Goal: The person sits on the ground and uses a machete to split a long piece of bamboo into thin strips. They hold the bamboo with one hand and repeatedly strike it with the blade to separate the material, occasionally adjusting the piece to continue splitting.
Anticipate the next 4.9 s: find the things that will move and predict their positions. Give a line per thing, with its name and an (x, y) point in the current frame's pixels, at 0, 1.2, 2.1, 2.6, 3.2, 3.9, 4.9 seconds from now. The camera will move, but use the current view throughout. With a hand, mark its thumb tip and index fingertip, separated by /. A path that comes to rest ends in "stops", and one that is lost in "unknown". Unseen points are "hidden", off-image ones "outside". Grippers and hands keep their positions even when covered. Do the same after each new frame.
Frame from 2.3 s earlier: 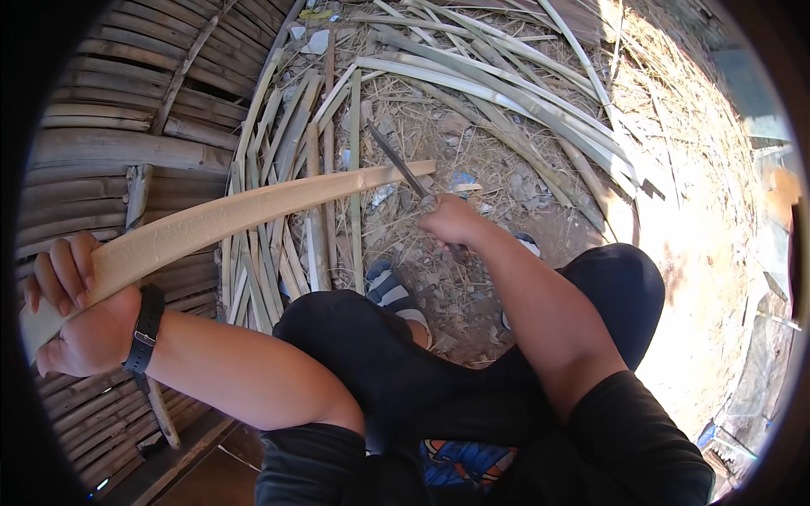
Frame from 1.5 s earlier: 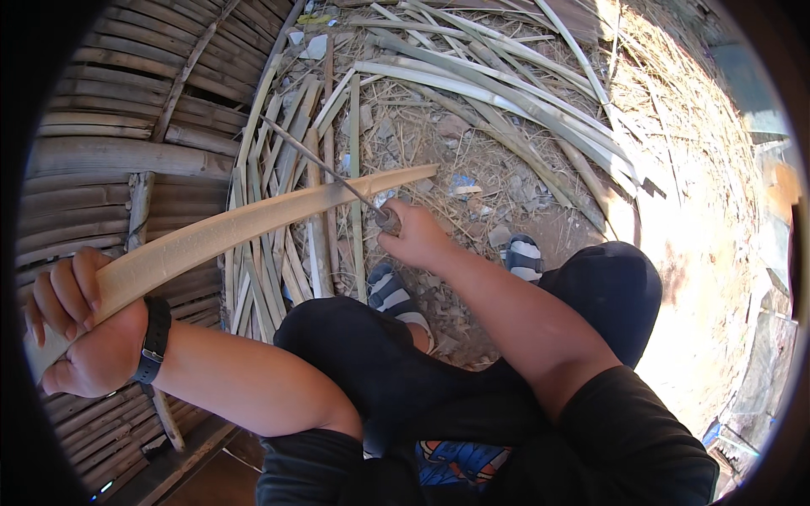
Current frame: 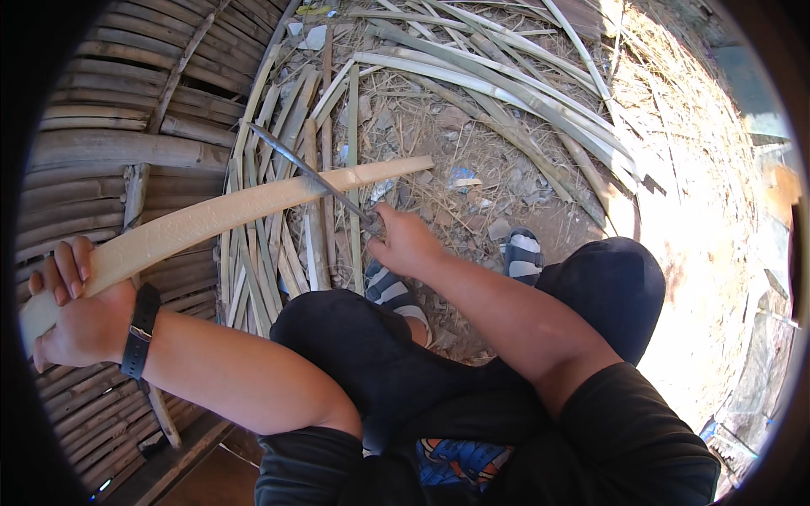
machete: (327, 185) (362, 186) (404, 179) (314, 185) (380, 178) (413, 179) (409, 175)
right hand: (380, 241)/(389, 222) (402, 238)/(413, 220) (420, 235)/(433, 225) (363, 246)/(372, 221) (406, 241)/(419, 224) (412, 232)/(422, 226) (419, 233)/(433, 222)

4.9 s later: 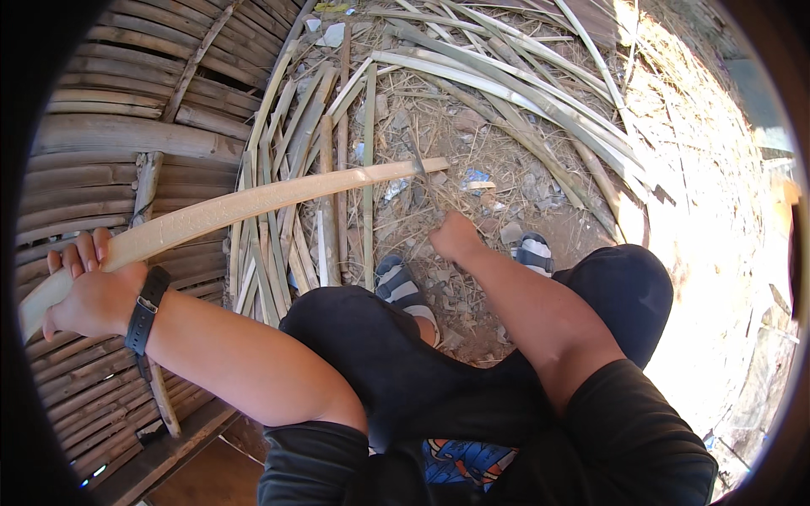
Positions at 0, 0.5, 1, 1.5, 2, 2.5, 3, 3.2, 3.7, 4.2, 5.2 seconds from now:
machete: (423, 175) (275, 195) (298, 179) (395, 167) (407, 170) (326, 170) (363, 160) (365, 157) (390, 165) (357, 166) (371, 161)
right hand: (431, 232)/(445, 222) (346, 257)/(351, 230) (351, 254)/(355, 227) (401, 226)/(414, 213) (415, 230)/(424, 214) (362, 247)/(368, 221) (390, 228)/(393, 214) (395, 221)/(397, 204) (412, 229)/(420, 213) (391, 234)/(401, 212) (399, 228)/(407, 207)

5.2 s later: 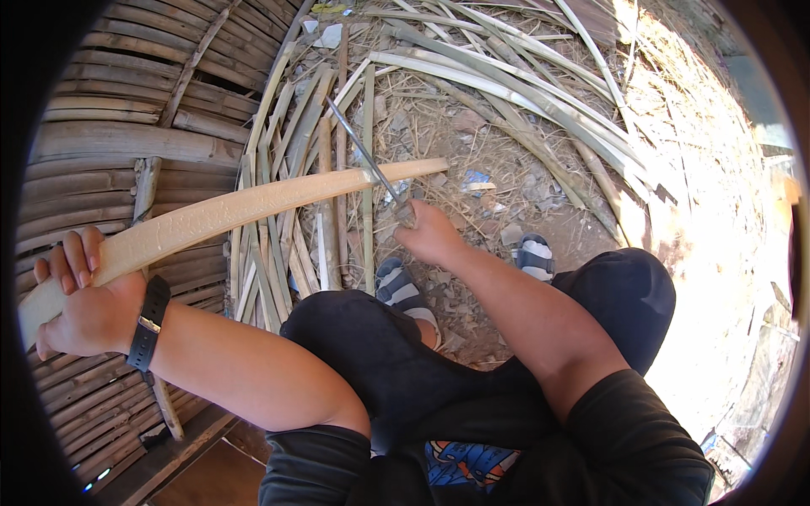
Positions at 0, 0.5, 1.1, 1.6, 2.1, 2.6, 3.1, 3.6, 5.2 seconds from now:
machete: (372, 163) (329, 179) (328, 167) (364, 179) (368, 166) (387, 111) (222, 51) (212, 120) (243, 201)
wide pale bamboo slat: (246, 205) (247, 203) (248, 202) (248, 209) (250, 205) (246, 149) (172, 175) (169, 252) (236, 207)
right hand: (401, 231)/(409, 210) (382, 245)/(388, 224) (373, 237)/(382, 214) (397, 242)/(406, 224) (397, 232)/(407, 215) (395, 192)/(408, 174) (279, 157)/(281, 106) (296, 204)/(300, 150) (351, 271)/(353, 231)

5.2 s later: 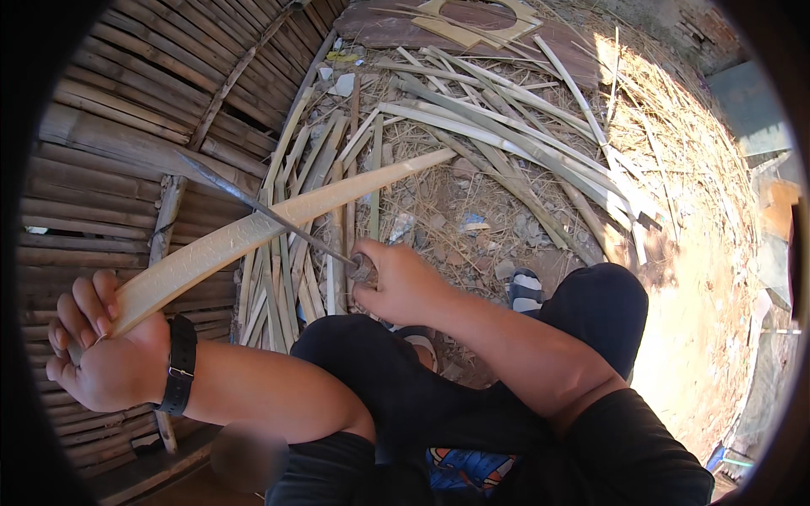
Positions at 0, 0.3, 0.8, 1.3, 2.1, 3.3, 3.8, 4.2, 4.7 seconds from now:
machete: (278, 219) (354, 184) (346, 188) (331, 193) (343, 186) (408, 165) (384, 174) (389, 173) (391, 179)
wide pale bamboo slat: (281, 218) (294, 209) (294, 209) (294, 211) (292, 203) (311, 202) (310, 214) (323, 217) (321, 220)
left hand: (52, 344)/(71, 339) (51, 342)/(74, 346) (52, 350)/(70, 352) (55, 351)/(72, 344) (57, 336)/(79, 337) (64, 379)/(91, 383) (67, 394)/(89, 404) (87, 431)/(103, 424) (96, 432)/(108, 423)
right hand: (368, 286)/(370, 254) (397, 263)/(399, 232) (386, 272)/(394, 244) (377, 276)/(383, 248) (396, 261)/(392, 233) (429, 233)/(429, 221) (409, 248)/(409, 226) (418, 250)/(410, 230) (425, 250)/(416, 232)

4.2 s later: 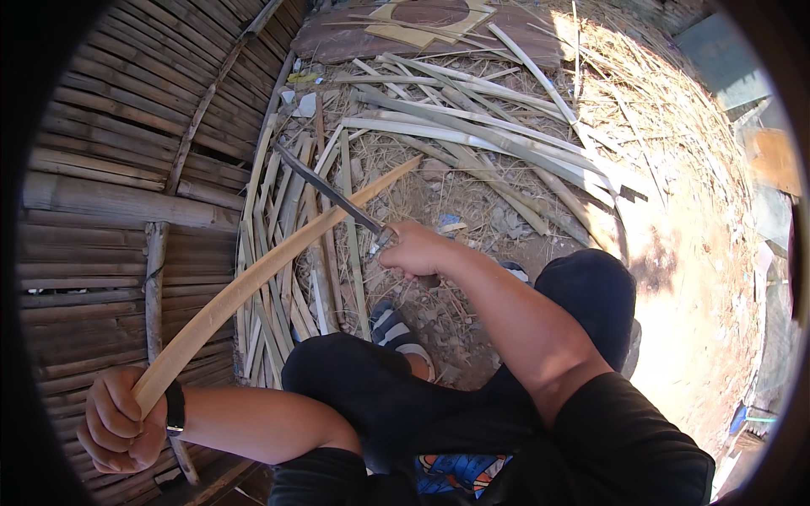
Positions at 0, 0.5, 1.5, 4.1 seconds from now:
machete: (339, 200) (342, 205) (350, 203) (656, 95)
wide pale bamboo slat: (275, 259) (274, 262) (265, 260) (297, 243)
left hand: (109, 469)/(121, 464) (116, 470)/(126, 462) (91, 452)/(104, 453) unknown
right hand: (378, 269)/(372, 250) (386, 269)/(378, 251) (374, 268)/(379, 245) (600, 90)/(604, 103)

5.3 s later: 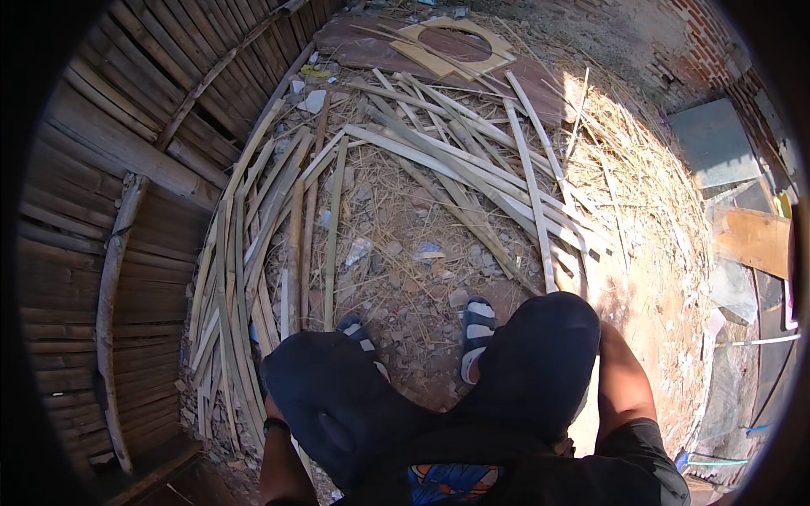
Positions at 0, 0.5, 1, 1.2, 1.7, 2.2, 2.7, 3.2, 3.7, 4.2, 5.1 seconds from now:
machete: hidden hidden hidden hidden hidden hidden (644, 199) (457, 79) (402, 141) (385, 175) (380, 186)
narrow pale bamboo strip: (285, 310) (285, 310) (275, 347) (275, 344) (278, 348) (256, 357) (165, 313) (326, 103) (408, 124) (414, 173) (407, 176)
left hand: (278, 386)/(279, 387) (289, 380)/(282, 379) (298, 391)/(285, 388) (296, 394)/(283, 391) (303, 399)/(292, 400) (285, 396)/(280, 397) (198, 343)/(199, 342) (285, 184)/(282, 178) (358, 223)/(334, 223) (371, 239)/(344, 230) (382, 253)/(353, 253)
right hand: (574, 321)/(574, 320) (604, 332)/(600, 337) (602, 324)/(598, 333) (609, 317)/(603, 326) (611, 318)/(603, 321) (608, 323)/(600, 324) (633, 252)/(633, 249) (485, 187)/(497, 168) (474, 204)/(481, 174) (462, 221)/(469, 200) (458, 229)/(468, 204)

